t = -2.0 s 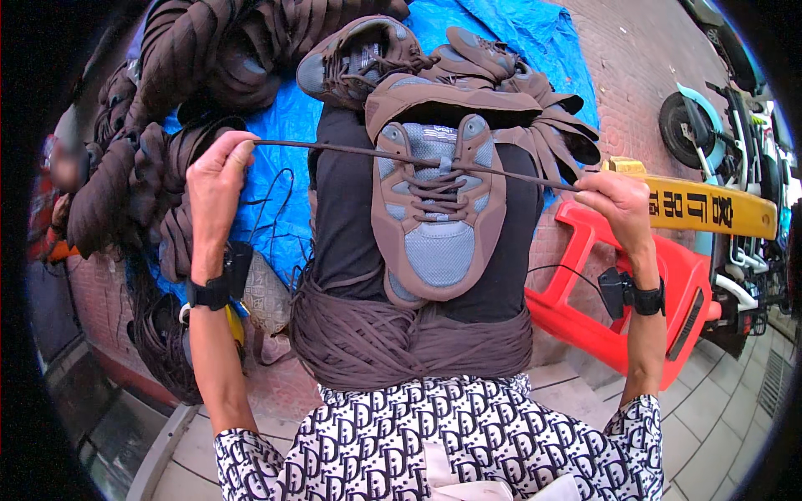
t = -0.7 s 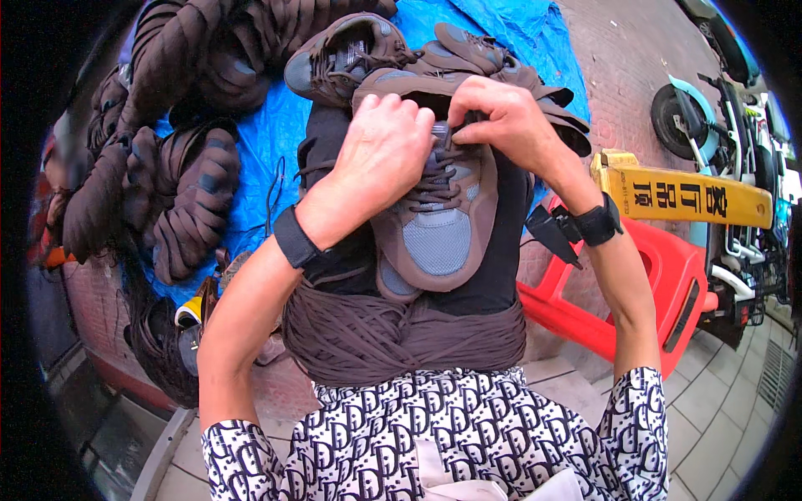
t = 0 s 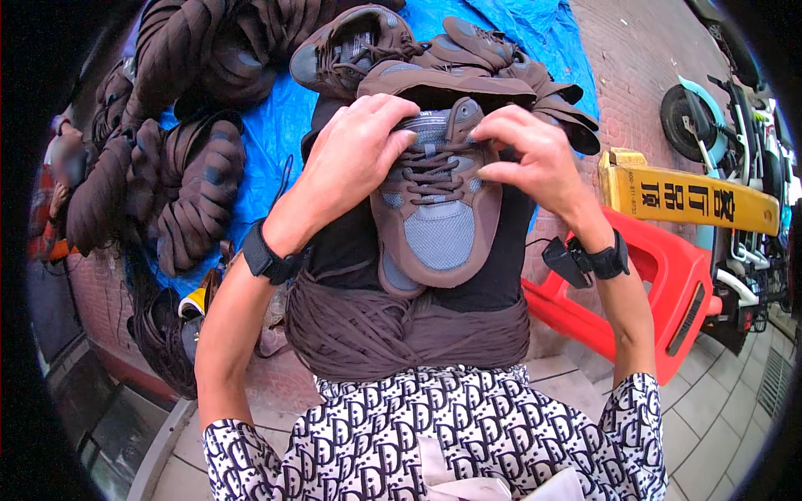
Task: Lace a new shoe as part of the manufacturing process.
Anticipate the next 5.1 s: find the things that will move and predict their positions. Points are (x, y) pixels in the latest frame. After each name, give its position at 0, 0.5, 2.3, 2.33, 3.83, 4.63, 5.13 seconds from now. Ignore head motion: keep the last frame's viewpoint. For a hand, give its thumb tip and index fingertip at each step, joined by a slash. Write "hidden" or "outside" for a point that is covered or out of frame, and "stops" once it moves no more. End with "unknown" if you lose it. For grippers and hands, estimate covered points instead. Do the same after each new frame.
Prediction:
left hand: (409, 132)/(413, 113) (404, 140)/(411, 121) (364, 168)/(370, 152) (362, 166)/(368, 152) (316, 155)/(326, 140) (142, 138)/(145, 123) (129, 170)/(134, 160)
right hand: (486, 164)/(482, 131) (447, 179)/(449, 172) (489, 144)/(468, 118) (485, 143)/(462, 117) (586, 142)/(586, 122) (654, 113)/(644, 105) (672, 138)/(666, 134)

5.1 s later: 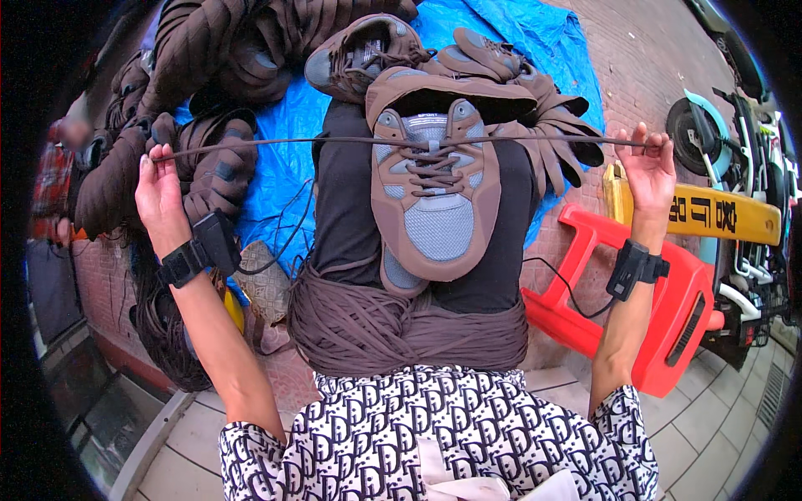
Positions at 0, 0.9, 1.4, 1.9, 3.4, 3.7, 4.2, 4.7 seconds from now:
brown and grey shoe upper: (435, 193) (436, 193) (436, 194) (433, 193) (414, 193) (418, 191) (422, 193) (424, 197)
brown shoelace: (432, 168) (435, 170) (435, 171) (430, 169) (406, 171) (411, 169) (415, 174) (419, 177)
left hand: (143, 160)/(149, 151) (389, 139)/(388, 131) (385, 143)/(389, 137) (397, 149)/(396, 139) (407, 130)/(409, 129) (412, 131)/(413, 133) (422, 135)/(431, 143) (427, 138)/(422, 146)
right hand: (673, 147)/(667, 143) (609, 111)/(602, 99) (464, 141)/(462, 138) (411, 146)/(416, 149) (454, 144)/(458, 140) (452, 136)/(461, 134) (446, 143)/(460, 139) (443, 134)/(441, 113)

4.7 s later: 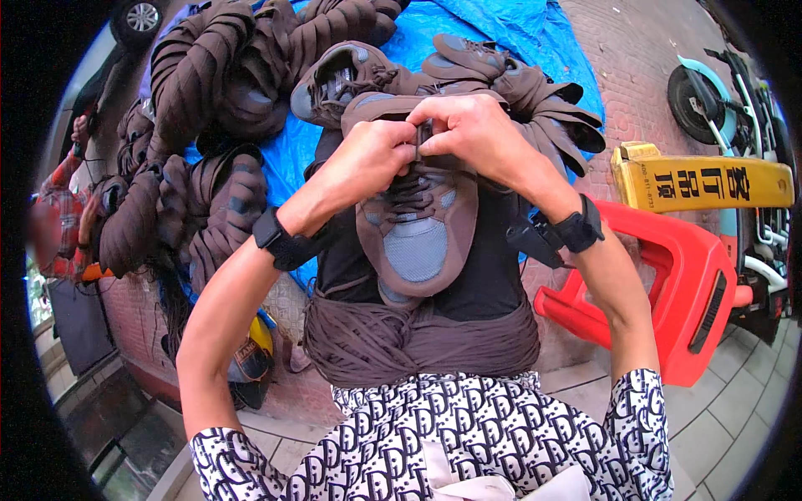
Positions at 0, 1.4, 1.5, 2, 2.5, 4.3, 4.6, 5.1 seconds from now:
brown and grey shoe upper: (416, 209) (417, 211) (420, 210) (420, 207) (421, 207) (439, 198) (386, 213) (416, 206)
brown shoelace: (409, 192) (408, 194) (410, 191) (416, 187) (417, 187) hidden (404, 169) (399, 170)
left hand: (411, 153)/(408, 161) (355, 141)/(362, 131) (358, 143)/(364, 134) (392, 132)/(398, 128) (396, 142)/(402, 138) (468, 274)/(473, 250) (414, 206)/(412, 175) (324, 94)/(351, 79)
right hand: (424, 147)/(420, 126) (399, 156)/(405, 154) (400, 151)/(407, 145) (404, 145)/(404, 135) (406, 148)/(407, 138) unknown

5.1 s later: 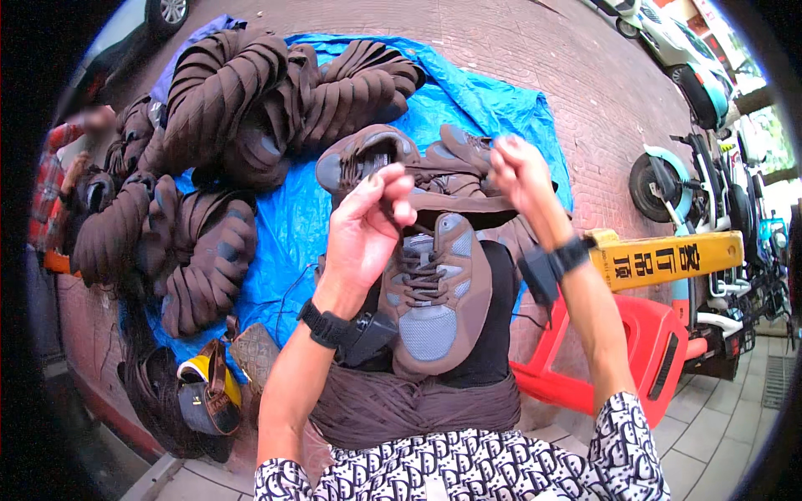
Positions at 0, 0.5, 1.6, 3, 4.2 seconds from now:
brown and grey shoe upper: (432, 292) (444, 292) (437, 289) (457, 295) (464, 290)
brown shoelace: (421, 259) (435, 261) (428, 239) (459, 260) (500, 234)
left hand: (379, 182)/(402, 173) (418, 203)/(433, 205) (410, 203)/(411, 211) (468, 204)/(472, 202) (513, 232)/(509, 221)
right hand: (502, 133)/(503, 140) (442, 232)/(419, 176) (428, 200)/(423, 191) (522, 198)/(507, 183) (529, 225)/(531, 196)

